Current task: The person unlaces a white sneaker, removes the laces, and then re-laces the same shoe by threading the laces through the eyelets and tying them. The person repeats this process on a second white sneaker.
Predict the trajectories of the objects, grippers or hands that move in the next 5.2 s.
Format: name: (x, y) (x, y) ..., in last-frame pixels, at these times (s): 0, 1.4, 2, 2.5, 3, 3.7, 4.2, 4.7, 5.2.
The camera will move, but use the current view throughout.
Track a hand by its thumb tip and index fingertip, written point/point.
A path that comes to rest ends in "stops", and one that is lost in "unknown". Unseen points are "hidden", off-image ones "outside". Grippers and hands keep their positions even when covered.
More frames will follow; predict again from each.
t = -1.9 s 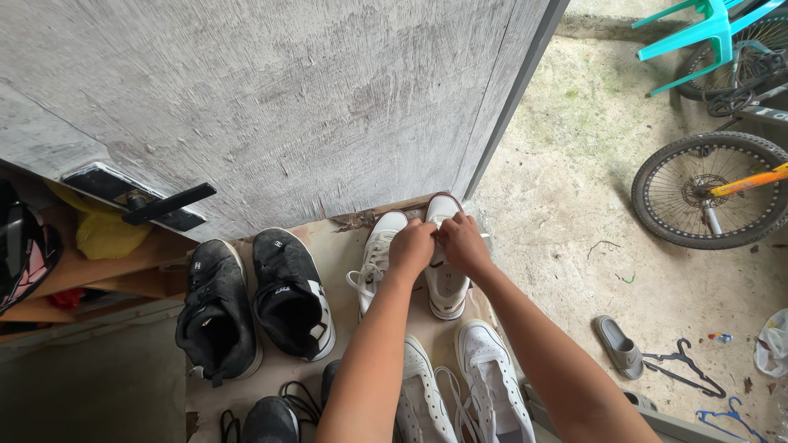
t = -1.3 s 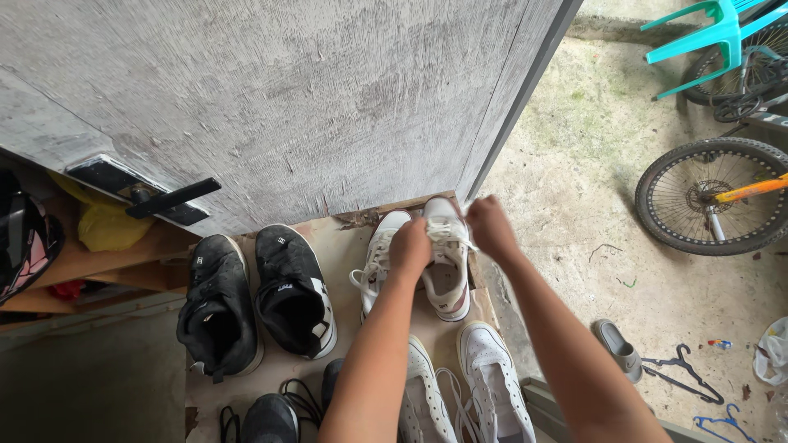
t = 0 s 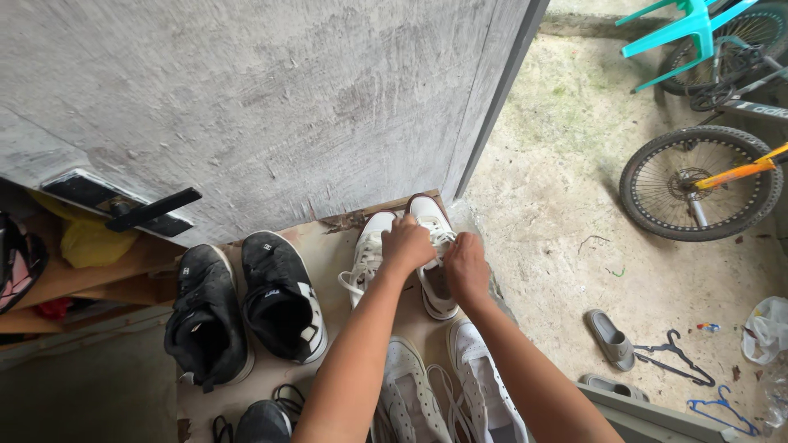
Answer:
white shoelace: (438, 236) (409, 233) (418, 227) (434, 230) (436, 231) (424, 227) (424, 225) (431, 224) (422, 224)
left hand: (425, 249)/(422, 243) (331, 223)/(341, 236) (357, 245)/(361, 247) (421, 246)/(427, 231) (418, 235)/(419, 233) (380, 214)/(366, 201) (430, 249)/(426, 240) (427, 262)/(433, 244) (430, 259)/(436, 248)
right hand: (452, 247)/(461, 245) (453, 235)/(457, 234) (448, 237)/(457, 227) (444, 236)/(458, 235) (447, 238)/(459, 235) (447, 235)/(460, 231) (441, 232)/(431, 205) (460, 234)/(449, 218) (436, 205)/(434, 206)

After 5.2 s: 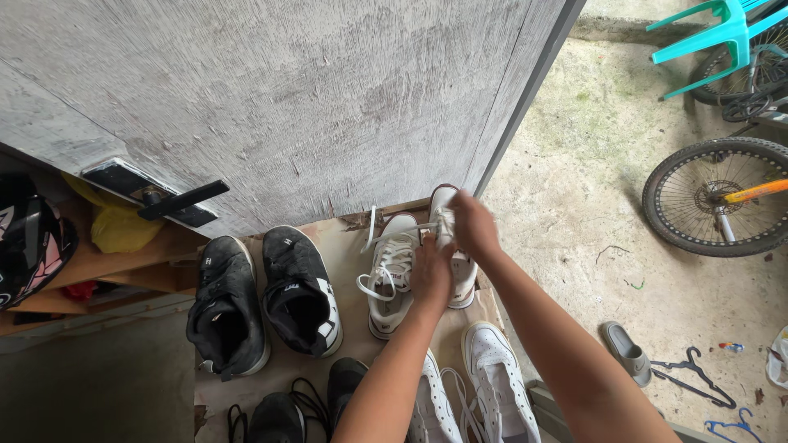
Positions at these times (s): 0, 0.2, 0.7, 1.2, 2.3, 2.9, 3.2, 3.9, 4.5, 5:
white shoelace: (442, 224) (429, 224) (439, 231) (458, 223) (456, 226) (467, 230) (465, 210) (453, 224) stops
left hand: (449, 259)/(455, 249) (445, 262)/(451, 248) (443, 258)/(447, 246) (438, 263)/(440, 256) (439, 224)/(441, 219) (465, 221)/(458, 232) (527, 141)/(506, 156) (434, 217)/(433, 219) (436, 224)/(439, 225) (441, 236)/(439, 230)
right hand: (457, 206)/(454, 207) (437, 224)/(428, 226) (452, 239)/(453, 225) (510, 173)/(505, 185) (428, 287)/(441, 243) (443, 281)/(433, 253) (440, 282)/(432, 257) (443, 280)/(443, 248) (442, 282)/(434, 248) (440, 283)/(427, 247)

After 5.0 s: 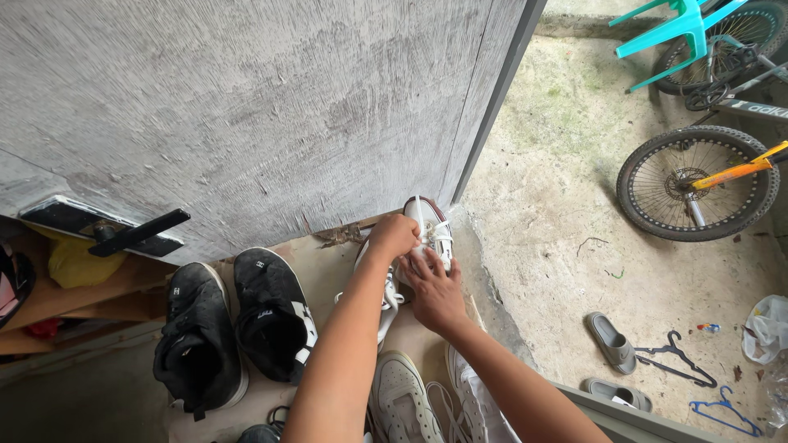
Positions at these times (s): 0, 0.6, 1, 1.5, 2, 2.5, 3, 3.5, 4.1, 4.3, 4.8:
white shoelace: (427, 231) (434, 233) (427, 233) (439, 234) (397, 234) (386, 239) (380, 242) (384, 238) (414, 232) (407, 233) (434, 232)
left hand: (417, 245)/(415, 240) (434, 224)/(426, 225) (398, 191)/(387, 179) (428, 244)/(419, 240) (326, 205)/(331, 224) (324, 228)/(316, 227) (426, 239)/(426, 236) (429, 242)/(427, 245) (399, 224)/(398, 227) (382, 213)/(383, 201) (423, 235)/(418, 228)
right hand: (418, 295)/(402, 259) (418, 296)/(405, 265) (422, 300)/(407, 262) (419, 302)/(410, 267) (423, 303)/(405, 259) (422, 302)/(407, 258) (419, 298)/(417, 262) (422, 292)/(427, 252) (423, 296)/(425, 258) (423, 295)/(423, 259) (422, 296)/(415, 269)

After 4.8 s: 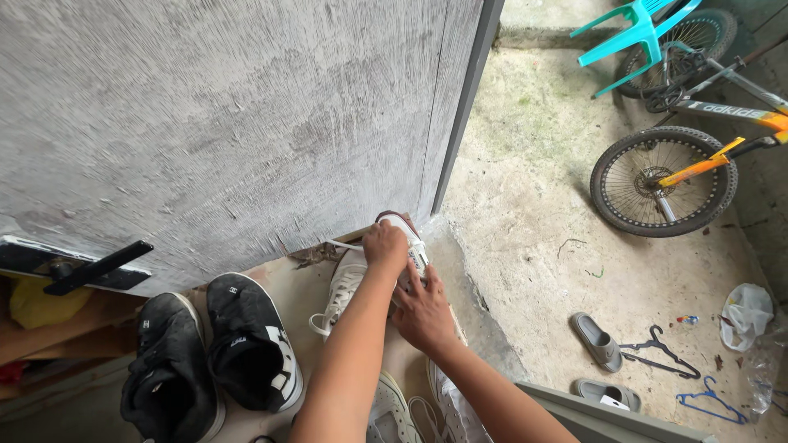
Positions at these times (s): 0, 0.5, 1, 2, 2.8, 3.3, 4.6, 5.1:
white sneaker with maroon trim: (412, 258) (392, 256) (409, 278) (415, 272) (410, 273) stops
white shoelace: (411, 244) (383, 247) (383, 248) (409, 242) (412, 235) (388, 249) (389, 252) (418, 243)
left hand: (401, 247)/(396, 240) (433, 230)/(430, 222) (387, 276)/(385, 274) (390, 274)/(387, 267) (382, 275)/(381, 272) (384, 277)/(381, 268) (389, 280)/(384, 258) (389, 281)/(384, 254)
right hand: (402, 309)/(393, 282) (393, 308)/(397, 275) (397, 252)/(396, 247) (448, 224)/(438, 211) (457, 205)/(458, 211) (401, 254)/(408, 247) (397, 252)/(400, 251) (448, 217)/(468, 201)

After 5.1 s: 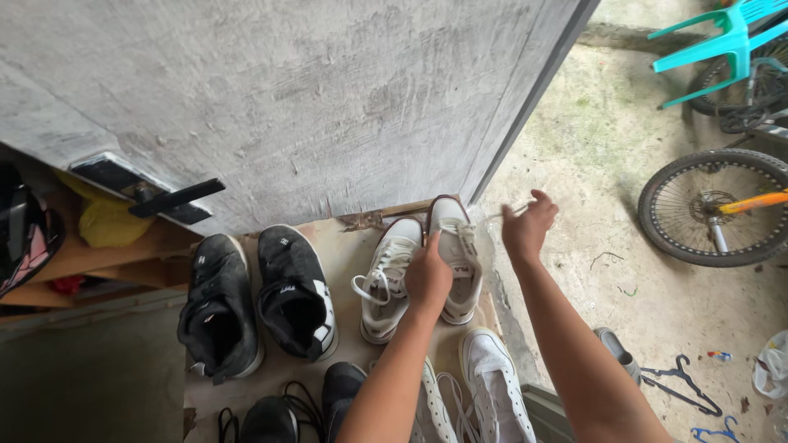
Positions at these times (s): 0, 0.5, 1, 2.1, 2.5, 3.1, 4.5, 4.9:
white shoelace: (469, 229) (464, 227) (461, 230) (465, 226) (466, 226) (435, 228) (425, 228) (423, 231)
left hand: (437, 260)/(436, 234) (451, 225)/(458, 224) (436, 225)/(433, 219) (456, 233)/(454, 233) (460, 233)/(457, 234) (357, 205)/(349, 206) (342, 192)/(333, 186) (376, 204)/(374, 203)
right hand: (504, 208)/(528, 195) (476, 261)/(467, 237) stops

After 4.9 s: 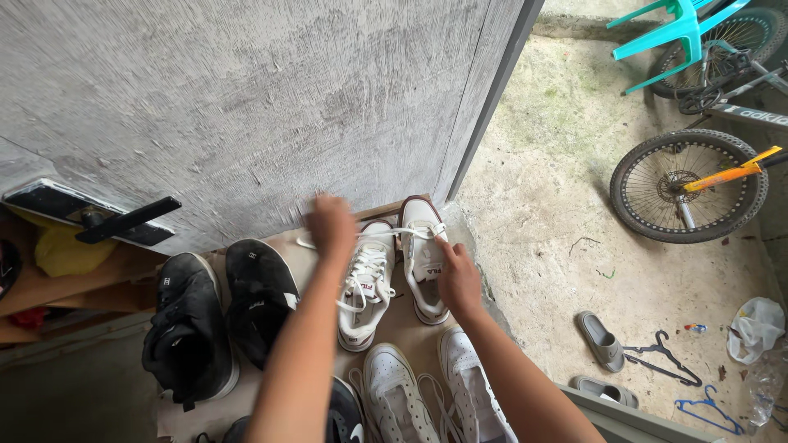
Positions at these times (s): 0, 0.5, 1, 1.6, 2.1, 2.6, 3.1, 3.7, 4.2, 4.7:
white shoelace: (394, 231) (385, 235) (373, 233) (367, 236) (357, 218) (373, 230) (426, 193) (433, 200) (411, 206) (227, 196)
left hand: (344, 208)/(342, 207) (428, 238)/(426, 232) (421, 232)/(419, 232) (405, 226)/(405, 222) (278, 194)/(278, 196) (282, 190)/(285, 194) (424, 114)/(431, 126) (436, 232)/(433, 214) (403, 197)/(404, 206) (225, 172)/(234, 181)
right hand: (449, 263)/(437, 237) (448, 263)/(435, 241) (448, 262)/(438, 236) (422, 265)/(435, 241) (420, 268)/(431, 245) (419, 263)/(422, 237) (409, 221)/(409, 224) (425, 208)/(430, 215) (397, 284)/(408, 243) (398, 276)/(406, 248)

